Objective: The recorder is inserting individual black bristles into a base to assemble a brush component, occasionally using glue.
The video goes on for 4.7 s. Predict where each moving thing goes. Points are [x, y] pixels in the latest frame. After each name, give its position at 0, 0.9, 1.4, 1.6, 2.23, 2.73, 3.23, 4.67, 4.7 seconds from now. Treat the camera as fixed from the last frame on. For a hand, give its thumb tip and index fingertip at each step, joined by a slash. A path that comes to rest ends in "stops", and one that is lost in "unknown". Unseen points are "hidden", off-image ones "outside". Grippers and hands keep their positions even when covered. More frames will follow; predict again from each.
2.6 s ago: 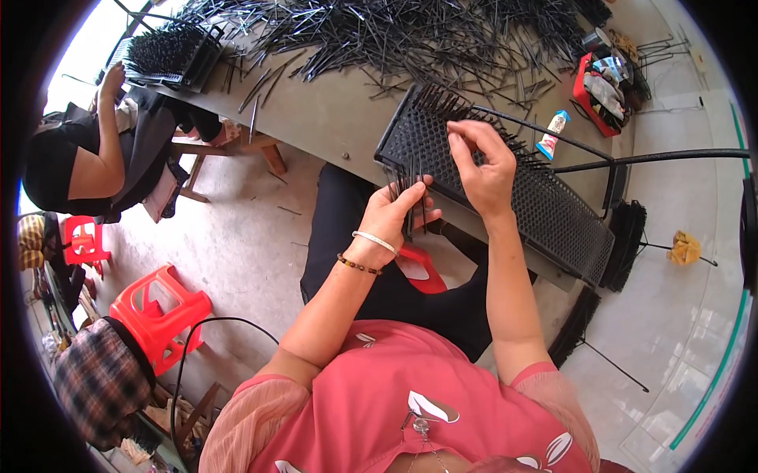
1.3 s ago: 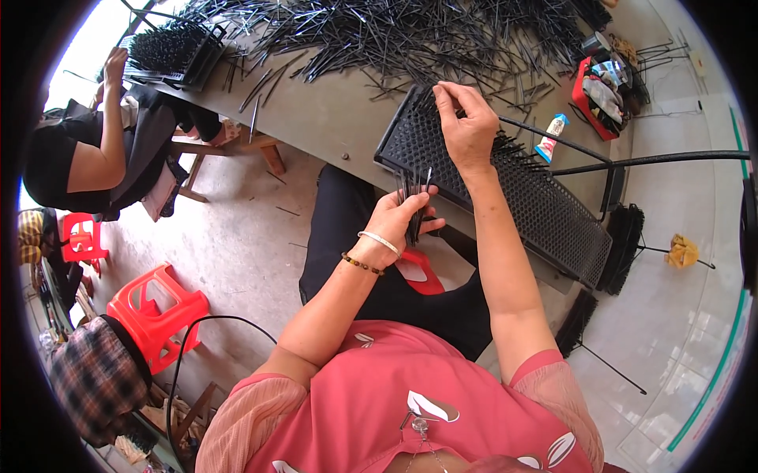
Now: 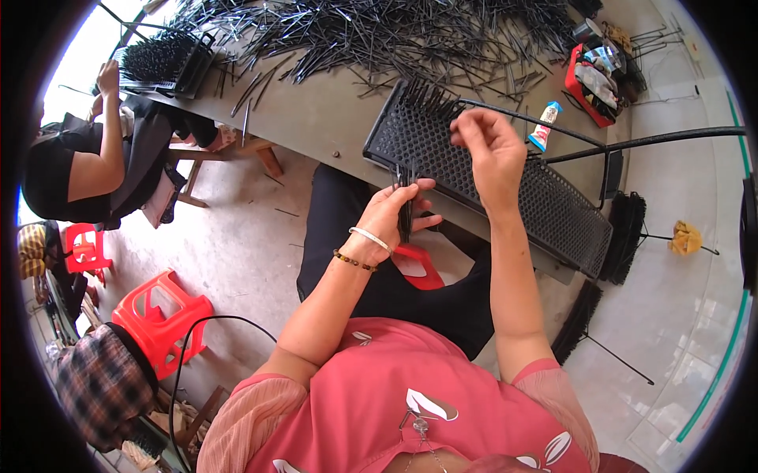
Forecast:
left hand: [414, 185]/[428, 184] [420, 195]/[431, 188] [422, 190]/[430, 184] [423, 190]/[428, 185] [422, 187]/[430, 183] [419, 196]/[437, 195] [423, 194]/[435, 192] [426, 193]/[442, 193] [426, 193]/[442, 193]
right hand: [464, 118]/[462, 115] [433, 81]/[438, 80] [424, 85]/[431, 86] [424, 88]/[430, 88] [435, 139]/[433, 138] [455, 84]/[459, 80] [447, 84]/[453, 81] [464, 87]/[466, 82] [462, 87]/[465, 82]

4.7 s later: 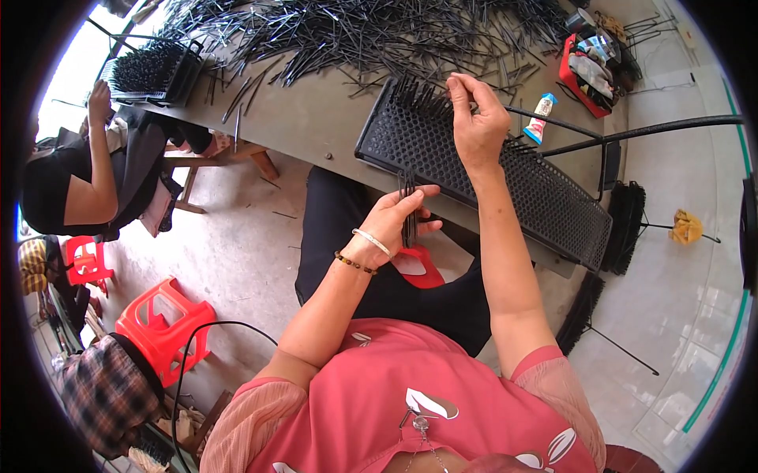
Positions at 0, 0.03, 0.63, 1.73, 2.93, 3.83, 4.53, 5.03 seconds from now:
right hand: [455, 83]/[457, 77] [453, 83]/[456, 78] [442, 103]/[447, 93] [431, 183]/[426, 180] [459, 103]/[460, 95] [450, 95]/[452, 87] [443, 103]/[446, 85] [440, 107]/[438, 88]

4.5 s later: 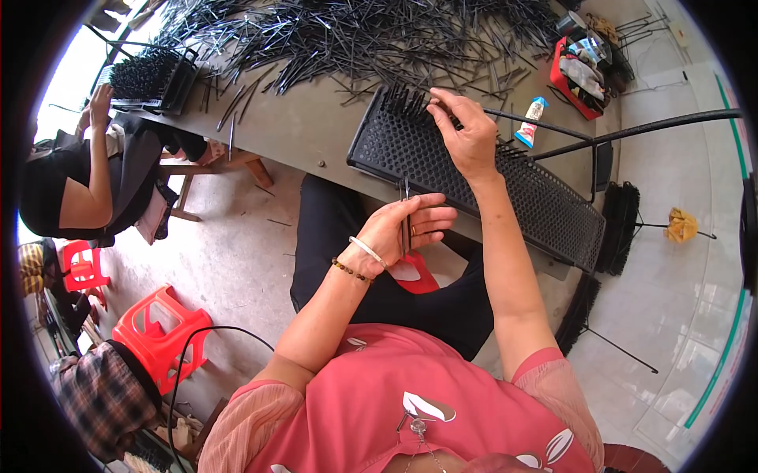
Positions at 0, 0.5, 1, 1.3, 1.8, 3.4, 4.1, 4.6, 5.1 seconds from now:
small bunch of black bristles: [405, 219] [405, 218] [407, 220] [415, 227] [427, 204] [467, 115] [465, 110] stops
left hand: [416, 196]/[441, 199] [416, 196]/[442, 199] [417, 192]/[447, 197] [425, 208]/[445, 212] [434, 214]/[437, 206] [395, 185]/[406, 184] stops
right hand: [433, 109]/[435, 92] [430, 113]/[427, 94] [436, 166]/[431, 154] [427, 196]/[422, 187] [436, 193]/[430, 190] [471, 109]/[469, 102] stops

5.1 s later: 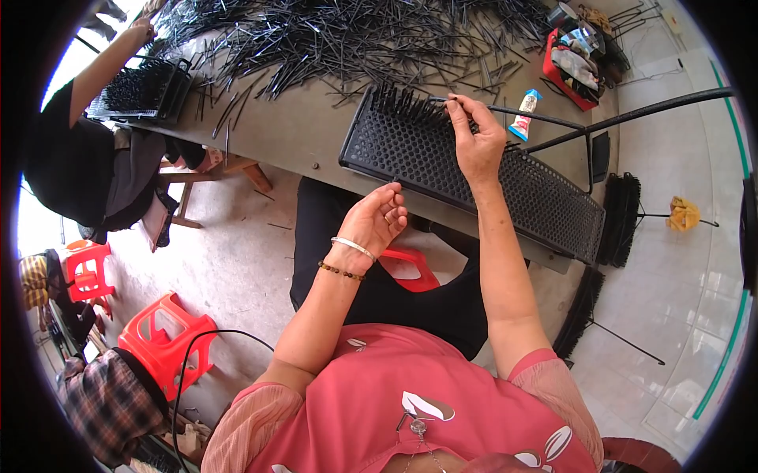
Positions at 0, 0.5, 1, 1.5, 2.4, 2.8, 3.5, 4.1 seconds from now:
right hand: [454, 104]/[454, 96] [440, 111]/[441, 100] [439, 115]/[441, 102] [486, 203]/[489, 193] [482, 263]/[485, 254] [475, 261]/[478, 254] [471, 262]/[473, 258] [466, 262]/[467, 260]

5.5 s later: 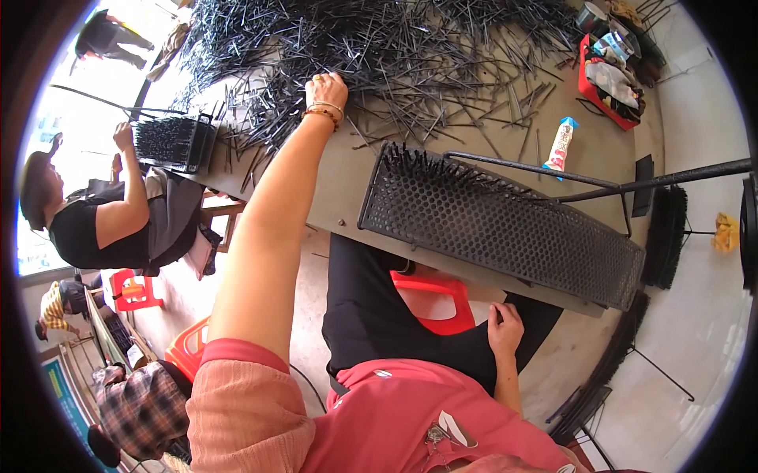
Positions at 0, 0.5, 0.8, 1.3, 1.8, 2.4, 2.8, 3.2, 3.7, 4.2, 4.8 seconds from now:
left hand: [336, 85]/[328, 80] [330, 100]/[324, 86] [330, 100]/[307, 73] [347, 107]/[305, 113] [347, 135]/[310, 111] [328, 127]/[317, 104] [297, 114]/[286, 106] [309, 160]/[294, 123] [333, 161]/[304, 110] [311, 147]/[300, 109] [310, 136]/[299, 115]

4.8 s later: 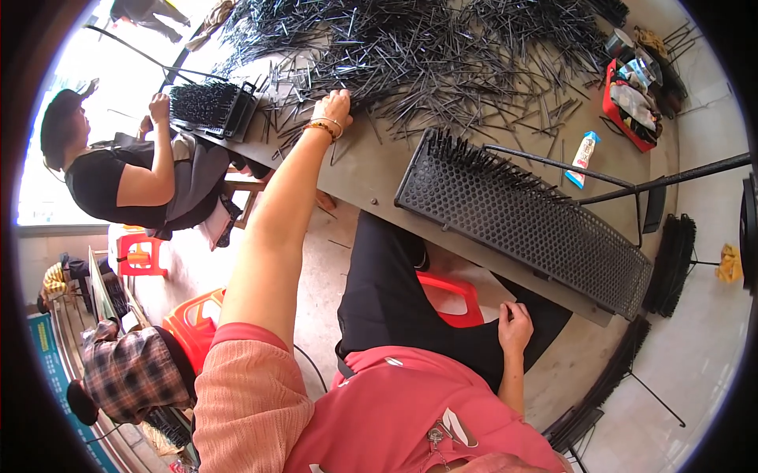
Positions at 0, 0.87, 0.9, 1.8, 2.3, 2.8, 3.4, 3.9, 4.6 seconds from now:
thick bundle of black bristles: hidden [356, 113] [357, 114] [367, 110] [351, 104] [344, 108] [357, 114] [363, 104] [349, 84]
left hand: [348, 120]/[341, 99] [354, 85]/[355, 91] [356, 87]/[355, 92] [382, 106]/[372, 101] [372, 101]/[353, 96] [364, 104]/[354, 101] [353, 92]/[355, 94] [375, 107]/[351, 95] [363, 85]/[341, 79]

